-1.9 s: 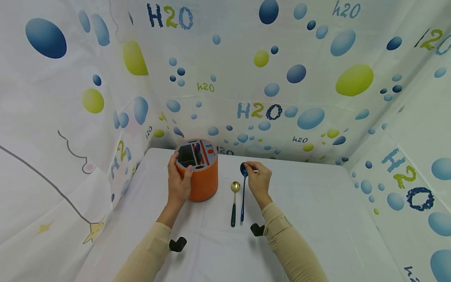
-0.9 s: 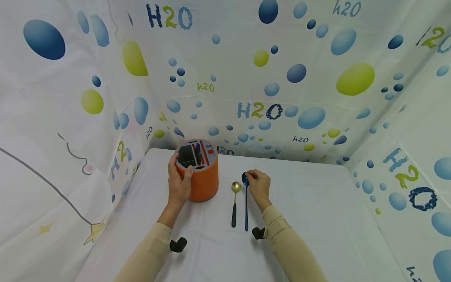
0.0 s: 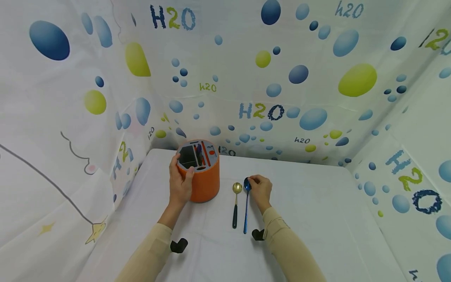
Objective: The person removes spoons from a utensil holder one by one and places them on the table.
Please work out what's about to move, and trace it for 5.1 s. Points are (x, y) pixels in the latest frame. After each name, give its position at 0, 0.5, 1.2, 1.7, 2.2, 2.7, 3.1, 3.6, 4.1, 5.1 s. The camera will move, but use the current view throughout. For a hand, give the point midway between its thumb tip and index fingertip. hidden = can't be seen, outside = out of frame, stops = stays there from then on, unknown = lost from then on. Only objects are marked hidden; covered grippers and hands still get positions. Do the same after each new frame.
long blue metal spoon: (247, 204) (247, 205) (247, 206) (247, 207) (247, 207) (247, 213) stops
right hand: (243, 178) (243, 181) (241, 183) (242, 183) (243, 183) (245, 182) (244, 181) (236, 172) (228, 168) (209, 157)

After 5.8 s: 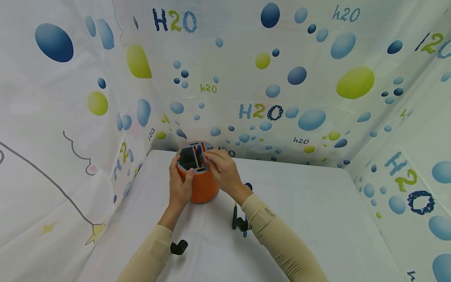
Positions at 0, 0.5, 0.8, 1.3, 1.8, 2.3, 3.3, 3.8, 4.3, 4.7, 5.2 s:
right hand: (200, 158) (197, 157) (196, 157) (194, 157) (194, 158) (193, 160) (195, 159) (193, 157) (193, 148) (196, 145) (201, 141)

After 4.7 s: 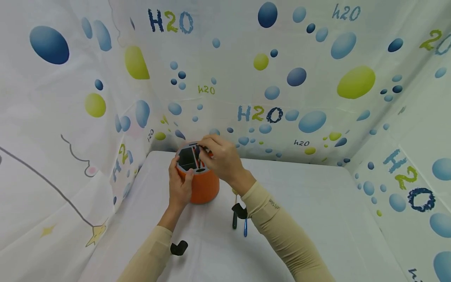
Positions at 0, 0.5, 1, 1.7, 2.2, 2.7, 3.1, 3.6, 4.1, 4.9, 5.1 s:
long black metal spoon: (202, 154) (201, 153) (201, 154) (204, 152) (207, 153) (217, 157) (221, 161) (228, 167) (234, 180) (246, 195) (248, 196)
right hand: (194, 146) (199, 142) (199, 142) (204, 141) (205, 132) (212, 135) (218, 137) (223, 140) (229, 153) (242, 167) (243, 169)

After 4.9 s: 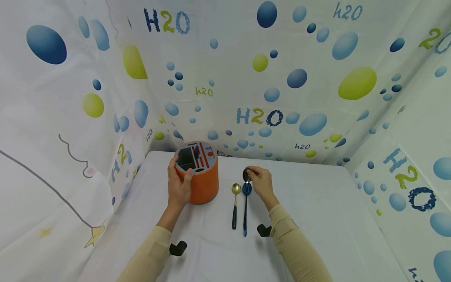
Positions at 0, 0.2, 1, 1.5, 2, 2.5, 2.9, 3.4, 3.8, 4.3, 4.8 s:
long black metal spoon: (247, 197) (248, 198) (253, 205) (254, 207) (256, 208) (258, 210) (257, 210) (258, 210) (257, 210) (258, 238) (258, 238)
right hand: (241, 169) (243, 170) (249, 177) (250, 181) (252, 182) (251, 186) (251, 186) (252, 186) (251, 186) (249, 181) (238, 173)

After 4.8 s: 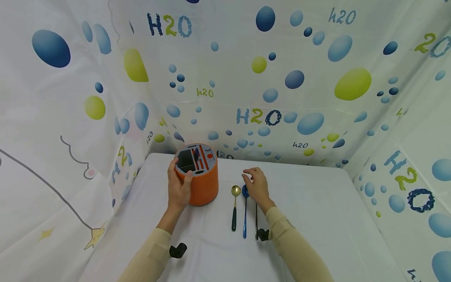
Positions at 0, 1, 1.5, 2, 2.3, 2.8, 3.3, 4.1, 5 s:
right hand: (237, 173) (217, 162) (207, 160) (201, 158) (198, 159) (195, 155) (191, 152) stops

